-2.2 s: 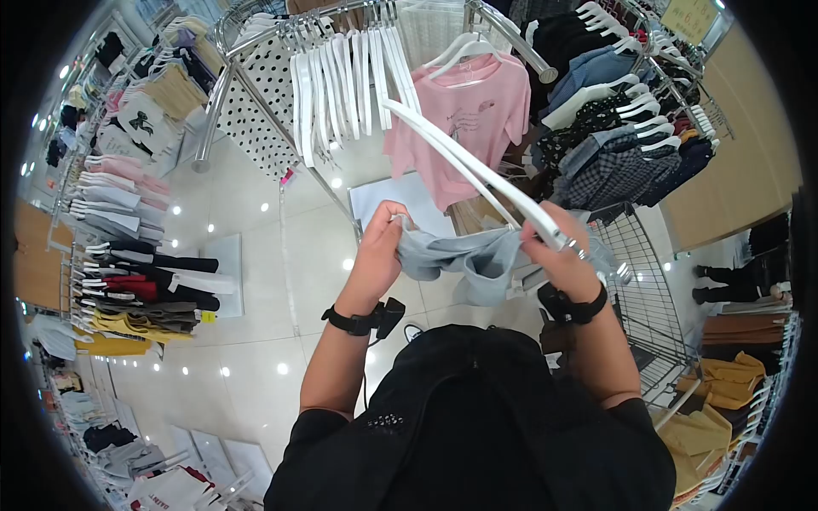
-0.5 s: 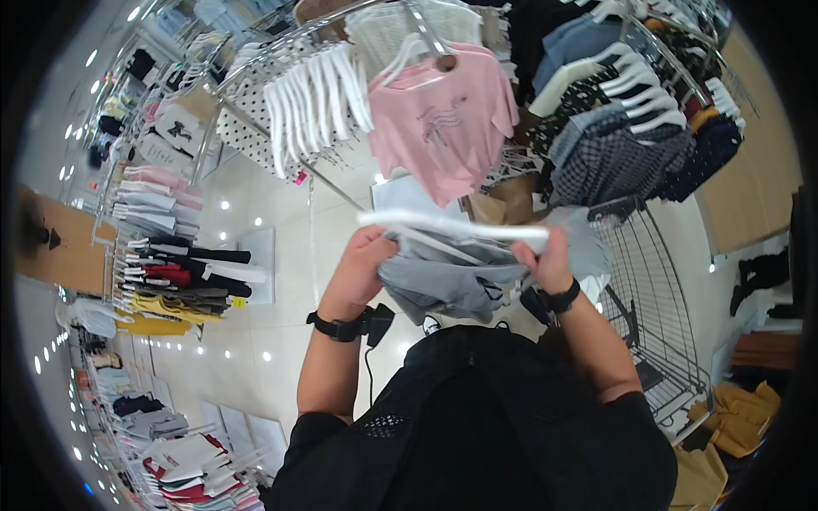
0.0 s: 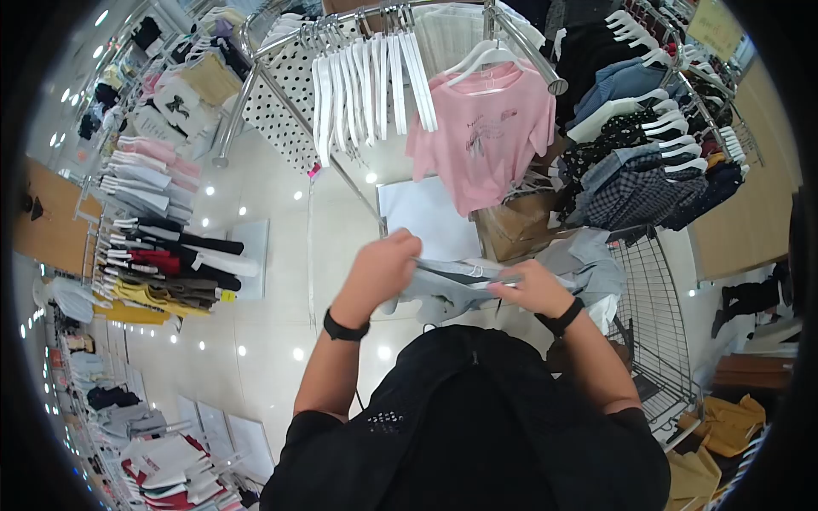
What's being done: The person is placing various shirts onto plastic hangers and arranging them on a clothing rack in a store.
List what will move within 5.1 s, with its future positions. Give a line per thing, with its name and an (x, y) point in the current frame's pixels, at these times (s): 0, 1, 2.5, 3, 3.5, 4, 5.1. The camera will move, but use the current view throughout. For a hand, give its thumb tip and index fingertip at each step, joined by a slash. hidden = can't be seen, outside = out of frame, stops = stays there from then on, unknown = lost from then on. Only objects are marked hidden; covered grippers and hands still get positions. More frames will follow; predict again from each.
gray printed T-shirt: (447, 291) (510, 222) (476, 151) (495, 150) stops
white plastic hanger: (483, 273) (557, 137) (499, 69) (507, 64) stops
white plastic hanger: hidden hidden (391, 30) (382, 136) (520, 239) (652, 325) (652, 337)
left hand: (409, 255)/(411, 251) (444, 186)/(447, 162) (385, 83)/(379, 85) (321, 197)/(318, 196) (479, 278)/(475, 272) (585, 303)/(584, 298) (615, 241)/(610, 241)
right hand: (493, 285)/(502, 280) (565, 115)/(563, 131) (497, 64)/(495, 60) (536, 142)/(537, 142) (504, 260)/(501, 252) (632, 330)/(629, 324) (644, 345)/(640, 341)

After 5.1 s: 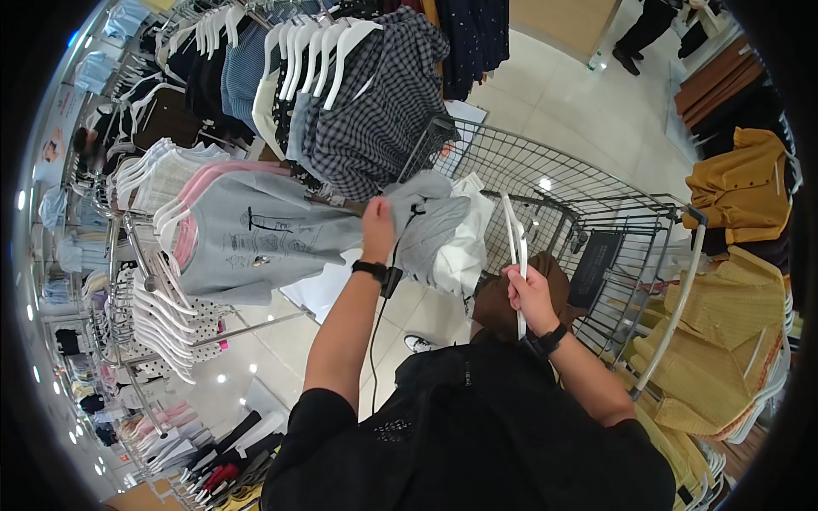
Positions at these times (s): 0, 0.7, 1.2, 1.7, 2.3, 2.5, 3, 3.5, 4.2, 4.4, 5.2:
gray printed T-shirt: (415, 211) (329, 321) (336, 398) (313, 425) (318, 388) (329, 373) (353, 371) (343, 386) (344, 378) (329, 387) (325, 360)
white plastic hanger: (519, 249) (304, 290) (276, 384) (244, 412) (240, 439) (281, 412) (274, 400) (316, 377) (289, 434) (269, 446) (258, 392)
left hand: (388, 201)/(389, 202) (250, 400)/(262, 389) (271, 453)/(279, 446) (262, 473)/(270, 470) (279, 428)/(274, 424) (268, 413)/(276, 415) (290, 407)/(297, 410) (259, 447)/(262, 440) (280, 445)/(279, 442) (284, 440)/(276, 433) (259, 404)/(258, 398)
right hand: (513, 269)/(505, 268) (342, 316)/(329, 295) (294, 385)/(291, 384) (270, 417)/(276, 415) (282, 451)/(276, 439) (303, 396)/(297, 380) (321, 279)/(315, 336) (320, 326)/(335, 347) (304, 397)/(319, 392) (269, 426)/(284, 420) (287, 370)/(292, 362)

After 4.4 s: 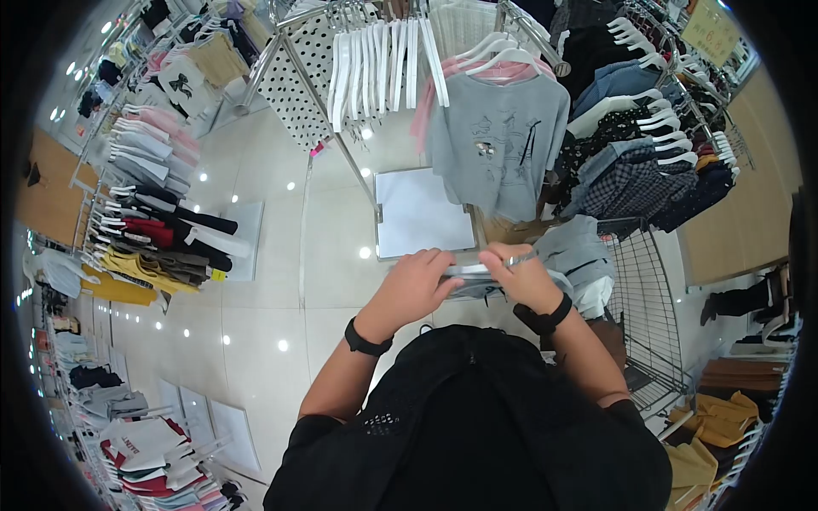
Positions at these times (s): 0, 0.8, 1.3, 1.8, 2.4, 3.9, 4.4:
gray printed T-shirt: (470, 281) (471, 264) (520, 189) (483, 149) (498, 145) stops
white plastic hanger: (481, 268) (498, 219) (572, 103) (518, 67) stops
gray printed T-shirt: (575, 249) (575, 249) (575, 249) (575, 249) (575, 249) (575, 249) (582, 266)
white plastic hanger: hidden hidden hidden (428, 30) (428, 37) (578, 225) (649, 330)
left hand: (455, 280)/(454, 266) (456, 225)/(454, 220) (487, 119)/(491, 105) (421, 248)/(419, 248) (403, 282)/(406, 287) (414, 265)/(415, 270) (617, 247)/(616, 242)
right hand: (486, 253)/(495, 263) (521, 234)/(522, 234) (579, 123)/(588, 128) (532, 82)/(541, 82) (440, 66)/(443, 61) (565, 242)/(559, 251) (635, 344)/(624, 352)

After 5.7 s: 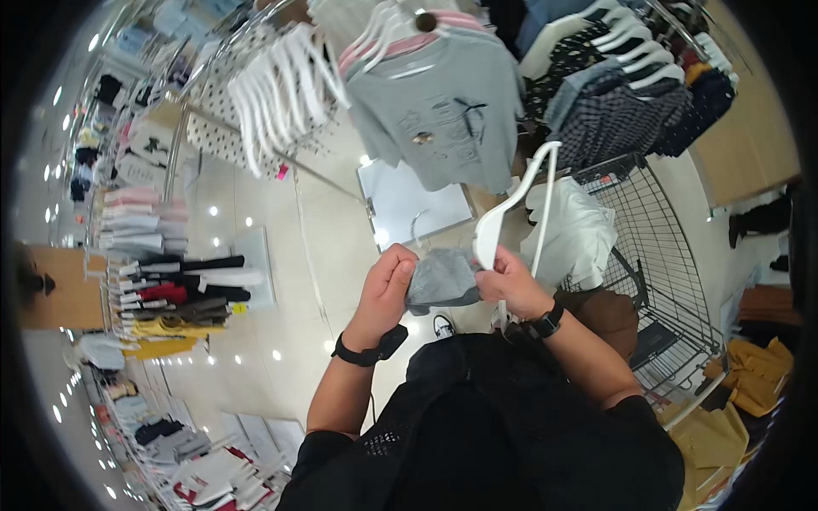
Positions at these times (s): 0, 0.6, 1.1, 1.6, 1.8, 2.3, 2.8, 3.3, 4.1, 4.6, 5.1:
gray printed T-shirt: (442, 278) (315, 338) (337, 346) (436, 353) (466, 363) (533, 381) (470, 393) (379, 364) (352, 344) (423, 206) (406, 87)
white plastic hanger: (488, 233) (356, 307) (405, 308) (626, 290) (666, 295) (687, 310) (614, 328) (454, 323) (364, 315) (476, 133) (419, 38)
left hand: (408, 258)/(415, 270) (373, 327)/(351, 297) (350, 304)/(352, 303) (429, 317)/(437, 329) (451, 326)/(457, 336) (505, 335)/(512, 344) (466, 347)/(472, 356) (337, 355)/(336, 366) (342, 334)/(341, 327) (364, 267)/(365, 263) (389, 282)/(391, 286)
right hand: (476, 276)/(470, 258) (353, 334)/(339, 309) (386, 326)/(381, 292) (592, 284)/(609, 264) (640, 291)/(643, 268) (691, 265)/(668, 296) (625, 277)/(602, 306) (465, 300)/(468, 305) (371, 319)/(383, 311) (506, 111)/(509, 136) (432, 32)/(437, 36)

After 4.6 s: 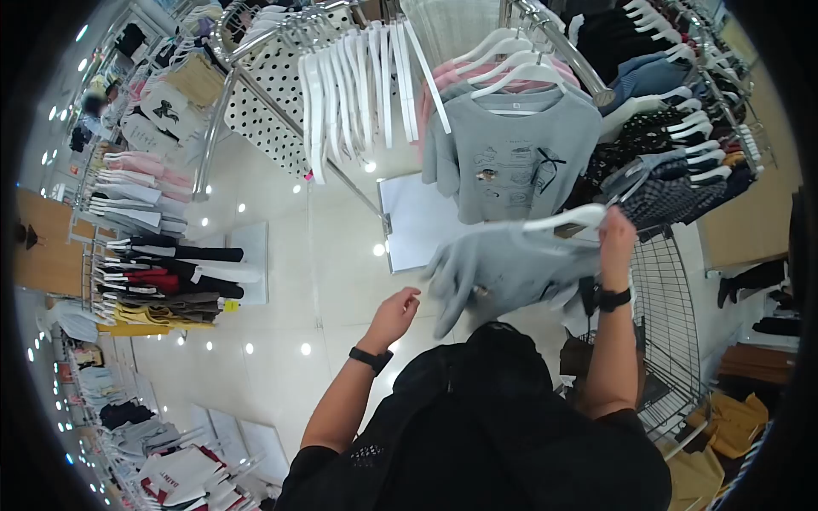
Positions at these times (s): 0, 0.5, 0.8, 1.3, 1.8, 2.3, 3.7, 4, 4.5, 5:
gray printed T-shirt: (514, 271) (518, 168) (507, 165) (523, 163) stops
white plastic hanger: (588, 215) (553, 88) (538, 86) stops
bunch of white plastic hangers: (358, 92) (358, 92) (358, 92) (358, 92) (352, 93) (324, 103) (310, 102) stops
white plastic hanger: hidden hidden hidden hidden hidden hidden (390, 37) (390, 37) (401, 36) (404, 27)
white plastic hanger: hidden hidden hidden hidden hidden hidden hidden (367, 42) (384, 39) (383, 47)
left hand: (414, 307)/(414, 301) (425, 317)/(424, 320) (436, 296)/(436, 299) (288, 181)/(297, 180) (313, 125)/(319, 118) (291, 136)/(295, 135) (370, 290)/(373, 292) (397, 288)/(400, 291) (374, 147)/(380, 133) (399, 143)/(410, 147)
right hand: (617, 198)/(609, 220) (564, 86)/(563, 89) (546, 93)/(549, 81) (486, 130)/(484, 113) (374, 93)/(377, 83) (347, 100)/(346, 94) (429, 94)/(428, 97) (425, 96)/(426, 98) (433, 91)/(436, 96) (431, 85)/(436, 90)

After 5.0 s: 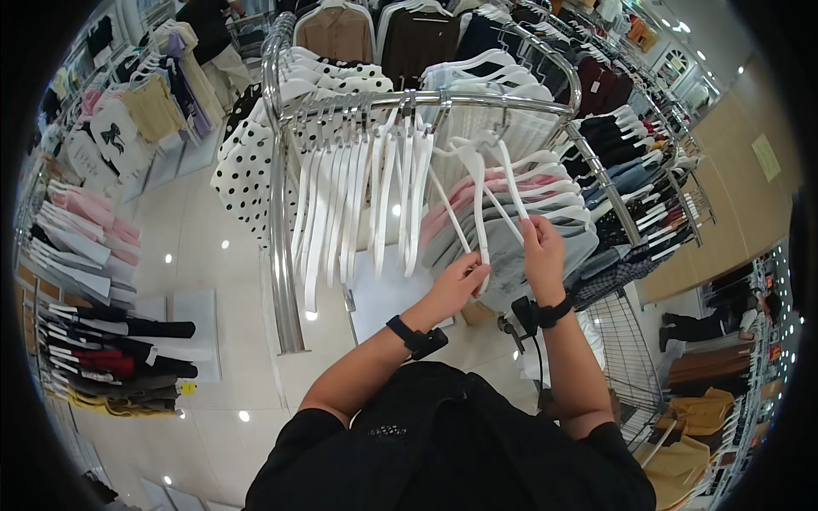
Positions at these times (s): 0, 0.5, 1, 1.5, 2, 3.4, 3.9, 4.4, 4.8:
white plastic hanger: (502, 153) (536, 178) (505, 271) (537, 374) (618, 447) (642, 378) (648, 346) (606, 375) (601, 392)
white plastic hanger: (473, 164) (489, 141) (446, 154) hidden hidden hidden hidden hidden hidden
white T-shirt: (578, 345) (578, 345) (578, 345) (578, 345) (578, 345) (636, 349) (626, 374) (592, 402) (555, 430)
left hand: (487, 264)/(487, 265) (473, 238)/(480, 247) (454, 250)/(463, 257) (485, 352)/(483, 333) (532, 408)/(528, 405) (637, 332)/(636, 339) (625, 366)/(624, 368) (593, 399)/(588, 388) (550, 419)/(555, 414)
right hand: (526, 218)/(522, 220) (550, 252)/(544, 251) (520, 335)/(519, 332) (543, 401)/(544, 402) (610, 427)/(604, 428) (636, 385)/(633, 378) (640, 373)/(633, 368) (599, 407)/(587, 398) (579, 418)/(577, 396)

